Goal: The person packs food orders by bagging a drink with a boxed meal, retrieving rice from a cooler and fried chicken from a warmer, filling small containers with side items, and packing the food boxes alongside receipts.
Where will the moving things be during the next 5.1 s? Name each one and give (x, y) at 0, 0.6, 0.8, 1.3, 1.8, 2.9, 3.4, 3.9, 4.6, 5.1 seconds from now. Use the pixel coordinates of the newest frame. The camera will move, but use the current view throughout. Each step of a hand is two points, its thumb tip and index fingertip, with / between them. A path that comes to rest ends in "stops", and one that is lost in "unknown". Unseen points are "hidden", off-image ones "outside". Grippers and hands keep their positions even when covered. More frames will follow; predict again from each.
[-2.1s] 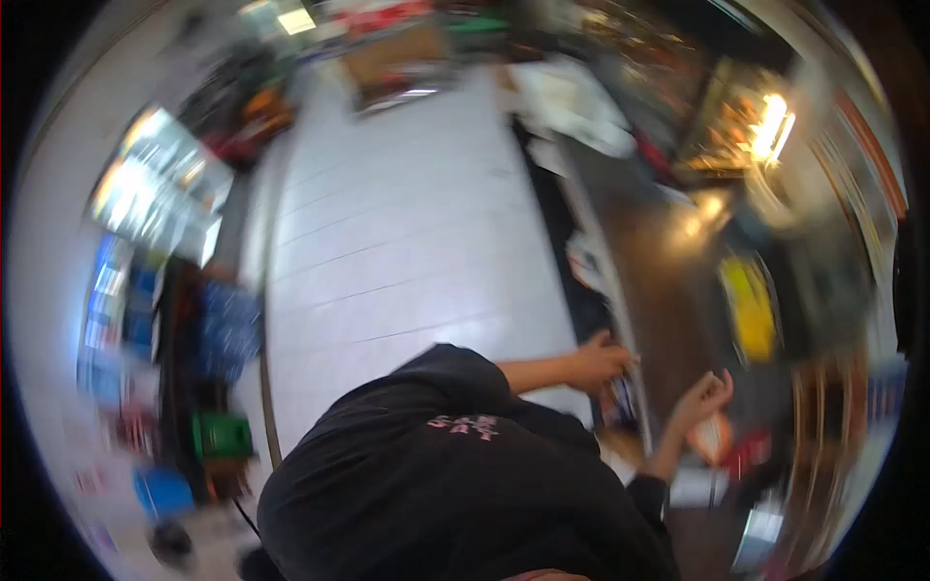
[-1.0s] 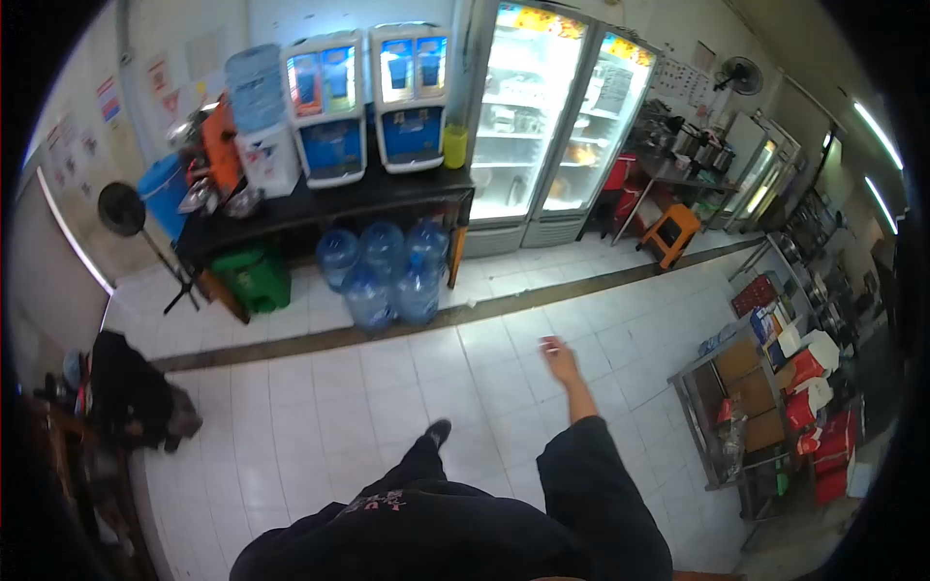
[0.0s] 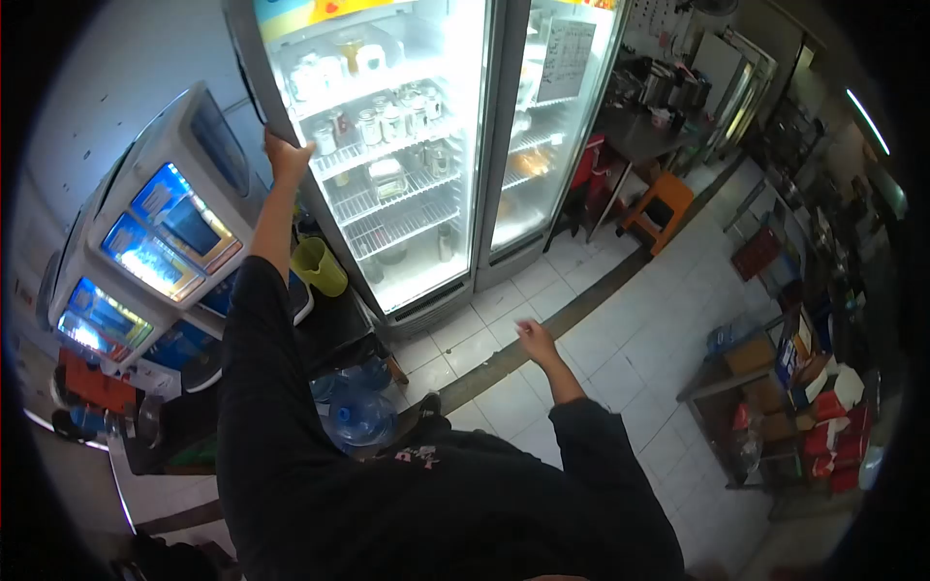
glass refrigerator door: (389, 145) (438, 126) (613, 142) (631, 176) (630, 173) (435, 179) hidden hidden hidden hidden
small water bottle with blue cap: (446, 244) (446, 244) (446, 244) hidden hidden (356, 551) outside outside hidden hidden
left hand: (309, 144)/(274, 126) (355, 218)/(320, 191) (404, 247)/(407, 237) (444, 208)/(443, 193) (445, 189)/(430, 186) (335, 564)/(332, 575) outside outside unknown
right hand: (519, 333)/(520, 328) (425, 272)/(417, 274) (495, 280)/(491, 286) (629, 262)/(622, 265) (612, 211)/(606, 215) (417, 261)/(411, 267) (254, 538)/(254, 531) outside unknown

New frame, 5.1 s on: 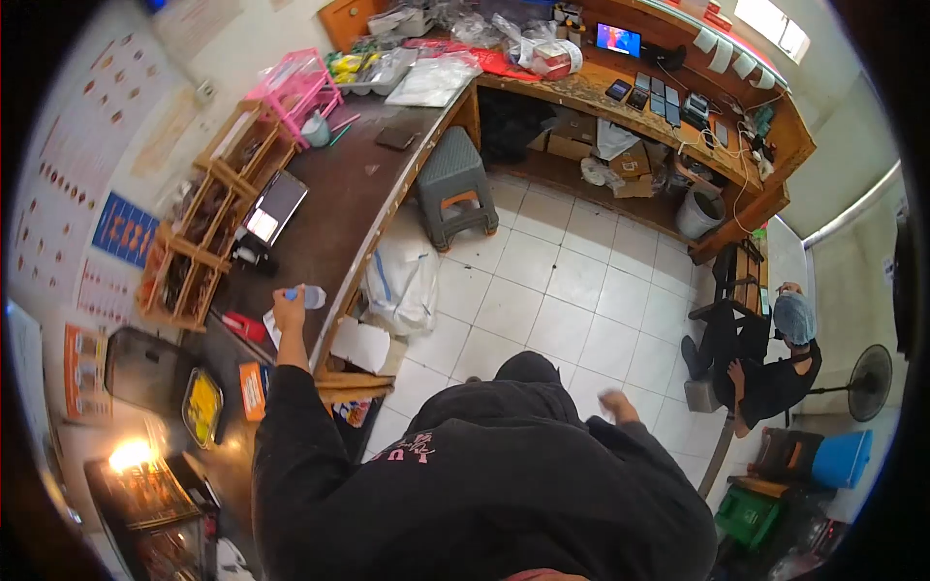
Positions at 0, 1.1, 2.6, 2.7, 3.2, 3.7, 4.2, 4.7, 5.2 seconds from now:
clear plastic bag: hidden hidden (456, 56) (469, 45) (404, 65) (368, 127) (356, 156) (326, 209) (299, 254)
left hand: (303, 287)/(286, 292) (356, 102)/(357, 97) (446, 73)/(447, 70) (446, 76)/(446, 72) (380, 80)/(397, 83) (348, 112)/(351, 117) (332, 165)/(332, 172) (336, 205)/(344, 209) (305, 323)/(299, 331)
right hand: (594, 395)/(600, 398) (477, 66)/(474, 67) (463, 37)/(459, 36) (471, 14)/(469, 15) (391, 83)/(391, 89) (355, 134)/(340, 134) (373, 130)/(376, 130) (341, 208)/(344, 198) (291, 200)/(293, 181)

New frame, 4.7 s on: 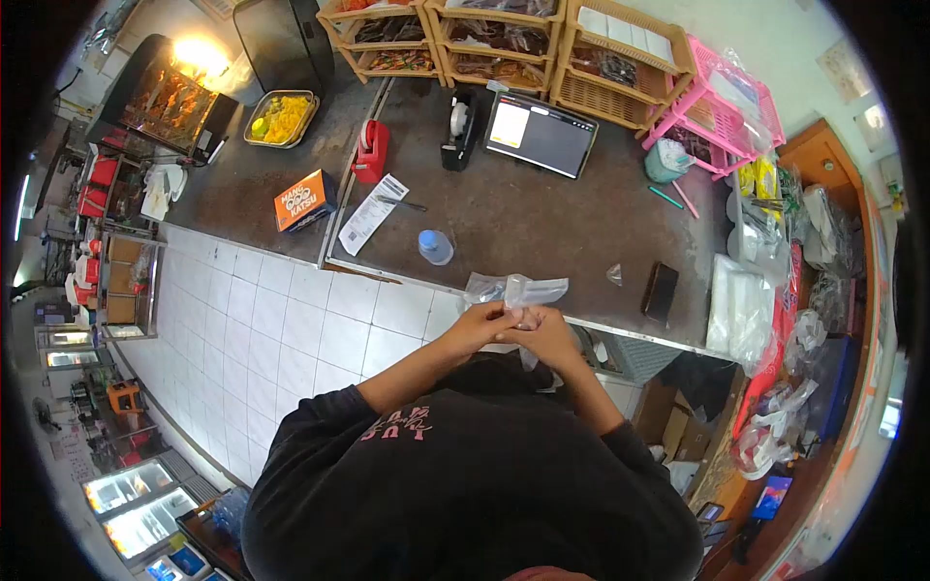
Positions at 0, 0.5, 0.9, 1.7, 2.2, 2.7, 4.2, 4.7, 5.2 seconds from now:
small water bottle with blue cap: (434, 245) (434, 245) (434, 245) (434, 245) (434, 245) (434, 245) (434, 245) (458, 222) (477, 245)
clear plastic bag: (514, 295) (427, 294) (463, 278) (493, 238) (629, 251) (628, 262) (550, 275) (441, 272) (412, 241)
left hand: (519, 317)/(520, 319) (360, 302)/(346, 300) (411, 321)/(405, 299) (466, 264)/(460, 259) (569, 200)/(579, 208) (579, 214)/(585, 224) (486, 261)/(492, 273) (397, 255)/(416, 262) (369, 233)/(375, 250)
right hand: (514, 327)/(530, 329) (501, 263)/(533, 264) (493, 184)/(492, 171) (532, 159)/(534, 149) (665, 281)/(655, 269) (771, 267)/(773, 268) (484, 234)/(479, 213) (441, 203)/(458, 202) (458, 222)/(470, 211)

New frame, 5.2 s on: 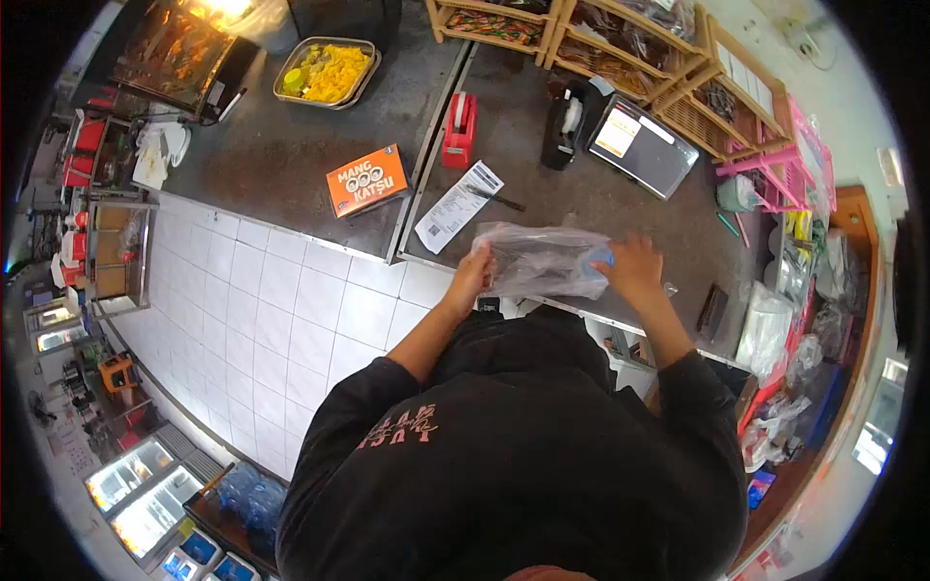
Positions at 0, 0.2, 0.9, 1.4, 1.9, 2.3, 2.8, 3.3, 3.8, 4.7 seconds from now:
small water bottle with blue cap: (589, 263) (592, 267) (603, 281) (603, 281) (603, 281) (603, 281) (597, 292) (604, 307) (605, 304) (582, 297)
clear plastic bag: (541, 261) (547, 273) (574, 265) (563, 256) (554, 257) (590, 271) (556, 266) (574, 278) (572, 269) (570, 261)
orange and blue meal box: (366, 180) (366, 180) (509, 238) (535, 255) (541, 256) (552, 269) (559, 266) (569, 278) (568, 276) (558, 245)
left hand: (484, 243)/(489, 263) (495, 246)/(498, 264) (479, 250)/(499, 254) (487, 215)/(503, 211) (484, 217)/(490, 203) (549, 235)/(553, 212) (496, 223)/(494, 220) (530, 215)/(522, 217) (526, 213)/(520, 208) (576, 272)/(554, 225)
right hand: (596, 251)/(607, 240) (444, 201)/(442, 167) (498, 272)/(531, 199) (536, 296)/(558, 232) (537, 273)/(544, 227) (530, 282)/(547, 239) (622, 279)/(629, 276) (637, 310)/(634, 301) (632, 289)/(632, 286) (544, 260)/(535, 263)

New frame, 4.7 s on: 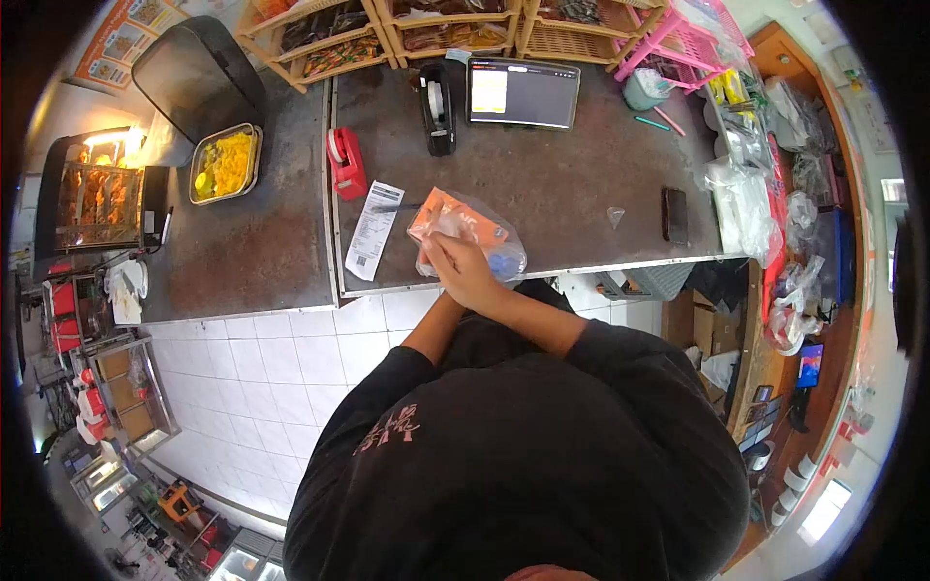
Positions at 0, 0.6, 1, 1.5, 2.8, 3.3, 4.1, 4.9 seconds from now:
small water bottle with blue cap: (504, 263) (484, 263) (642, 121) hidden (584, 215) stops
clear plastic bag: (469, 235) (529, 225) (613, 127) (600, 165) (601, 176) (580, 175) stops
orange and blue meal box: (458, 225) (549, 231) (603, 128) (602, 164) (566, 168) stops
left hand: (484, 242)/(448, 208) (550, 181)/(541, 189) (622, 132)/(638, 103) (605, 162)/(602, 149) (614, 172)/(615, 161) (588, 168)/(579, 164) (592, 175)/(583, 165) (596, 171)/(587, 163)
right hand: (432, 247)/(429, 254) (581, 154)/(560, 147) (664, 221)/(652, 234) (664, 98)/(664, 96) (623, 161)/(619, 156) (619, 170)/(617, 157) (612, 163)/(607, 160) (617, 168)/(613, 163)

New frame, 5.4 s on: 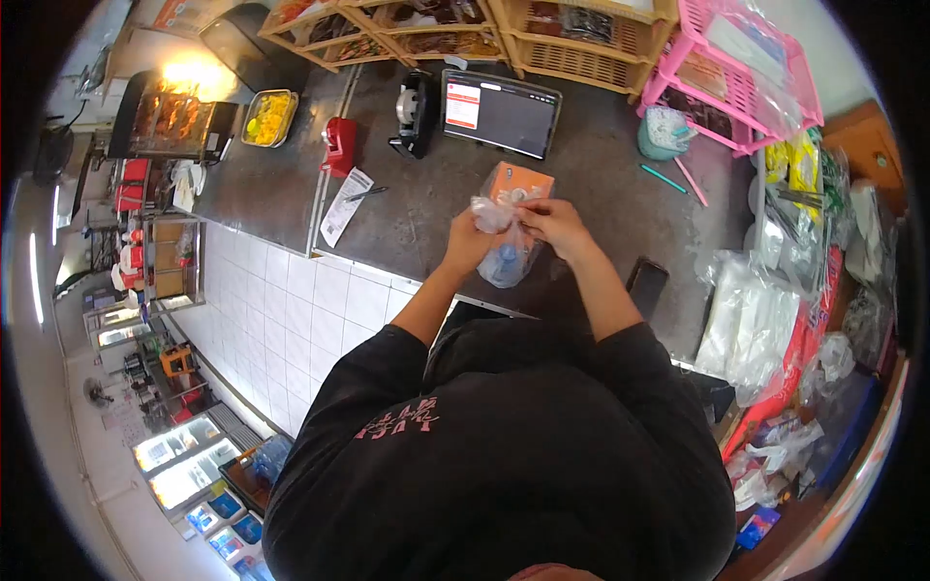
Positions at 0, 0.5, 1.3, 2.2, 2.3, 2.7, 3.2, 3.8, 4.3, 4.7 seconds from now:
white paper receipt: (346, 206) (346, 206) (334, 203) (419, 279) (499, 277) (524, 239) (496, 240) stops
long strip of clear tape: hidden hidden hidden hidden hidden hidden hidden (375, 196) (392, 218) (481, 242)
left hand: (500, 219)/(497, 211) (484, 212)/(478, 198) (338, 193)/(334, 191) (427, 280)/(437, 267) (472, 297)/(475, 285) (507, 283)/(501, 285) (430, 250)/(437, 248) (378, 148)/(397, 152) (399, 171)/(404, 172) (446, 207)/(451, 201)
right hand: (519, 212)/(517, 208) (504, 236)/(503, 234) (385, 146)/(390, 162) (469, 257)/(490, 250) (539, 254)/(560, 247) (539, 192)/(548, 169) (448, 113)/(454, 115) (359, 225)/(369, 238) (385, 257)/(394, 269) (509, 278)/(524, 286)

